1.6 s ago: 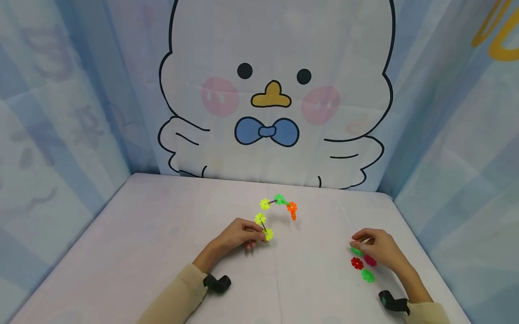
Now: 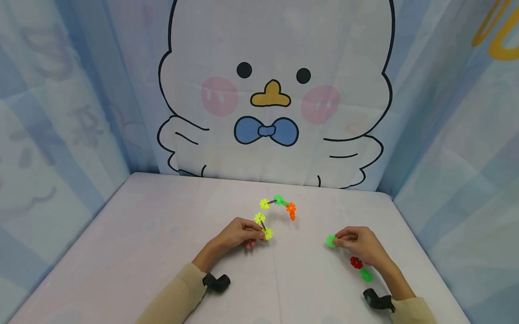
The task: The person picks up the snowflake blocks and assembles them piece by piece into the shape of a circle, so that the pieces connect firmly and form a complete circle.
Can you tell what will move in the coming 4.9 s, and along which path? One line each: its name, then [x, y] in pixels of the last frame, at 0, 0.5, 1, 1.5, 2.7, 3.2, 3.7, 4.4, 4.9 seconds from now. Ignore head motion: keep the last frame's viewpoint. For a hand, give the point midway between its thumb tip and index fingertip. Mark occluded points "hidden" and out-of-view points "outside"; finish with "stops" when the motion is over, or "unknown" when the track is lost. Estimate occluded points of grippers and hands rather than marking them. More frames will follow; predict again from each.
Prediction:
green snowflake block: [332, 241] [290, 237] [277, 236] stops
right hand: [334, 240] [295, 238] [282, 238] [280, 237] [277, 239] [276, 239] [275, 238] [312, 234] [356, 248]

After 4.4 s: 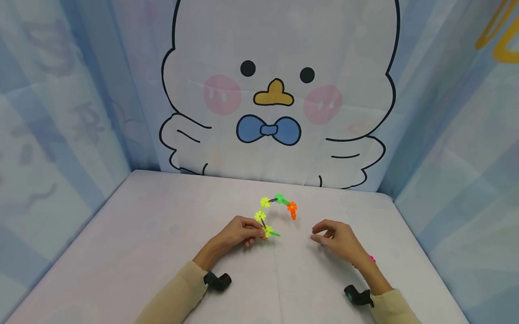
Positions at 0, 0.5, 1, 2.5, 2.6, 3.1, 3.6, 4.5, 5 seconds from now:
pink snowflake block: [372, 258] [372, 258] [369, 258] [317, 241] [310, 240] [286, 239] [286, 238] [284, 240] [282, 241]
right hand: [313, 234] [358, 248] [368, 258] [318, 237] [311, 236] [289, 236] [288, 235] [287, 237] [285, 239]

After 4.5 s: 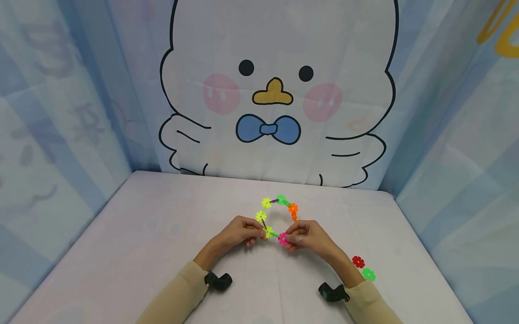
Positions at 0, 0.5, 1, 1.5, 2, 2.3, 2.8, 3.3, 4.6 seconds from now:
curved chain of multicolored snowflake blocks: [266, 202] [266, 203] [267, 204] [266, 201] [280, 199] stops
green snowflake block: [275, 235] [274, 236] [273, 237] [273, 235] [273, 228] [271, 229] stops
pink snowflake block: [284, 239] [282, 241] [280, 241] [279, 239] [279, 235] [276, 236] [273, 238] stops
right hand: [287, 236] [286, 238] [284, 239] [284, 237] [284, 233] [281, 234] [278, 236] [292, 235] [358, 261]

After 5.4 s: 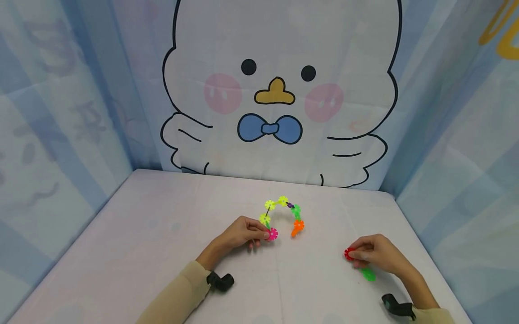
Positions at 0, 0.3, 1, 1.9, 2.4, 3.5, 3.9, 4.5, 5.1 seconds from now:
red snowflake block: [349, 254] [332, 246] [291, 239] [281, 236] stops
right hand: [348, 253] [334, 245] [295, 240] [285, 238] [282, 238] [280, 236] [286, 236] [338, 249] [369, 273]

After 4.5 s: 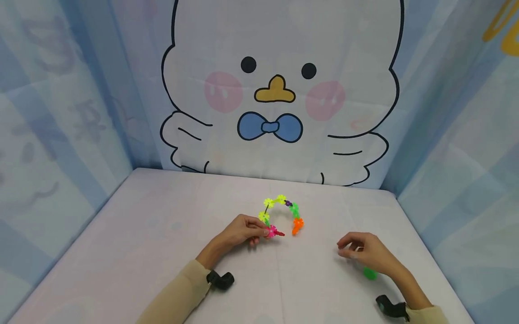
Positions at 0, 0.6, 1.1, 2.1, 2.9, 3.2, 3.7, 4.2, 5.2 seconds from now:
green snowflake block: [370, 273] [369, 271] [367, 268] [306, 242] [289, 238] [289, 239] [286, 238] [284, 238] [282, 235]
right hand: [338, 249] [370, 272] [367, 267] [310, 238] [294, 236] [293, 236] [290, 236] [289, 235] [286, 233]

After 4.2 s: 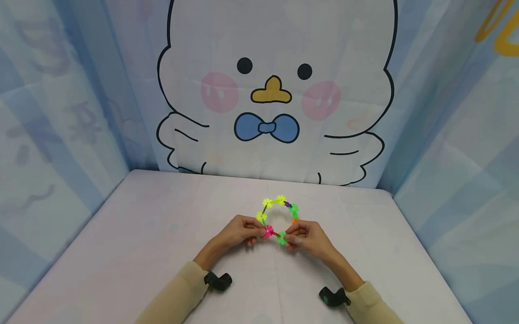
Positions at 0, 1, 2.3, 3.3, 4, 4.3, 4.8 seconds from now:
curved chain of multicolored snowflake blocks: [281, 200] [287, 199] stops
green snowflake block: [264, 223] [265, 215] stops
pink snowflake block: [268, 231] [266, 224] stops
left hand: [267, 232] [278, 236] stops
right hand: [287, 235] [284, 233] [296, 228] [294, 227] stops

